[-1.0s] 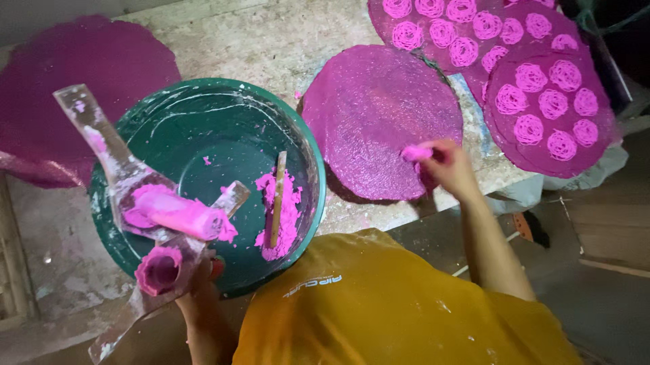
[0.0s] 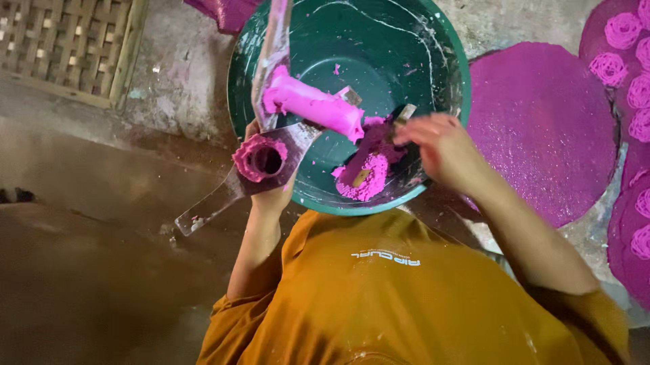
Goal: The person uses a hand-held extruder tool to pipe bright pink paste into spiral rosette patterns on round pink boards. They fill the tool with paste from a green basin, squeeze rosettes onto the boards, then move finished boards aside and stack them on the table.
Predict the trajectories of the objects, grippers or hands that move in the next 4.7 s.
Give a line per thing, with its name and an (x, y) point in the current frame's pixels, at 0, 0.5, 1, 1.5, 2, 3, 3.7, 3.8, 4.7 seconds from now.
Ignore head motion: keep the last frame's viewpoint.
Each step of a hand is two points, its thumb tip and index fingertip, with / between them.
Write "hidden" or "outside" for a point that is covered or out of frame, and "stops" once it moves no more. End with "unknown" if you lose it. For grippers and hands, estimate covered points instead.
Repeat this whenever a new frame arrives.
wooden extruder barrel with handles: (261, 162) (273, 163) (301, 168) (304, 141) (327, 122) (275, 53) (324, 95) (336, 91) (279, 78)
wooden extruder plunger with pink shaft: (289, 93) (300, 94) (322, 96) (340, 72) (401, 78) outside (378, 8) (398, 19) (316, 5)
wooden spatula stick: (384, 147) (386, 142) (393, 186) (433, 178) (369, 126) (345, 105) (397, 82) (381, 83) (405, 87)
left hand: (299, 149)/(275, 121) (311, 145)/(285, 111) (334, 165)/(305, 130) (338, 140)/(323, 99) (351, 140)/(349, 106) (295, 39)/outside (314, 65)/(308, 13) (347, 87)/(351, 36) (314, 84)/(284, 33)
right hand: (428, 145)/(401, 140) (428, 133)/(414, 122) (415, 211)/(398, 193) (468, 191)/(448, 172) (392, 143)/(376, 128) (374, 127)/(358, 97) (409, 88)/(399, 78) (392, 102)/(392, 93) (434, 107)/(424, 88)

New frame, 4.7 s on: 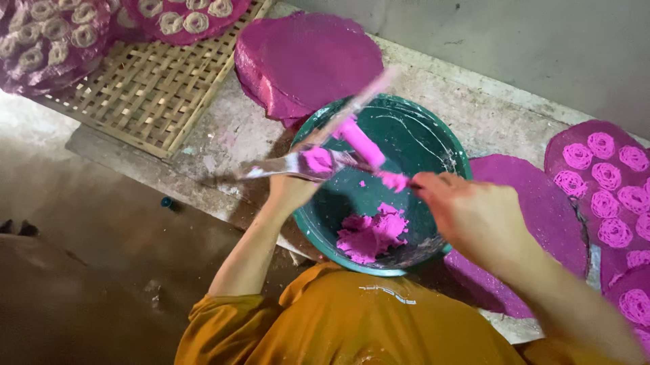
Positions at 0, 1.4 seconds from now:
wooden extruder barrel with handles: (310, 164) (561, 323)
wooden extruder plunger with pink shaft: (345, 122) outside
wooden spatula stick: (404, 181) (514, 302)
left hand: (336, 172)/(319, 135) outside/(601, 329)
right hand: (425, 199)/(418, 185) outside

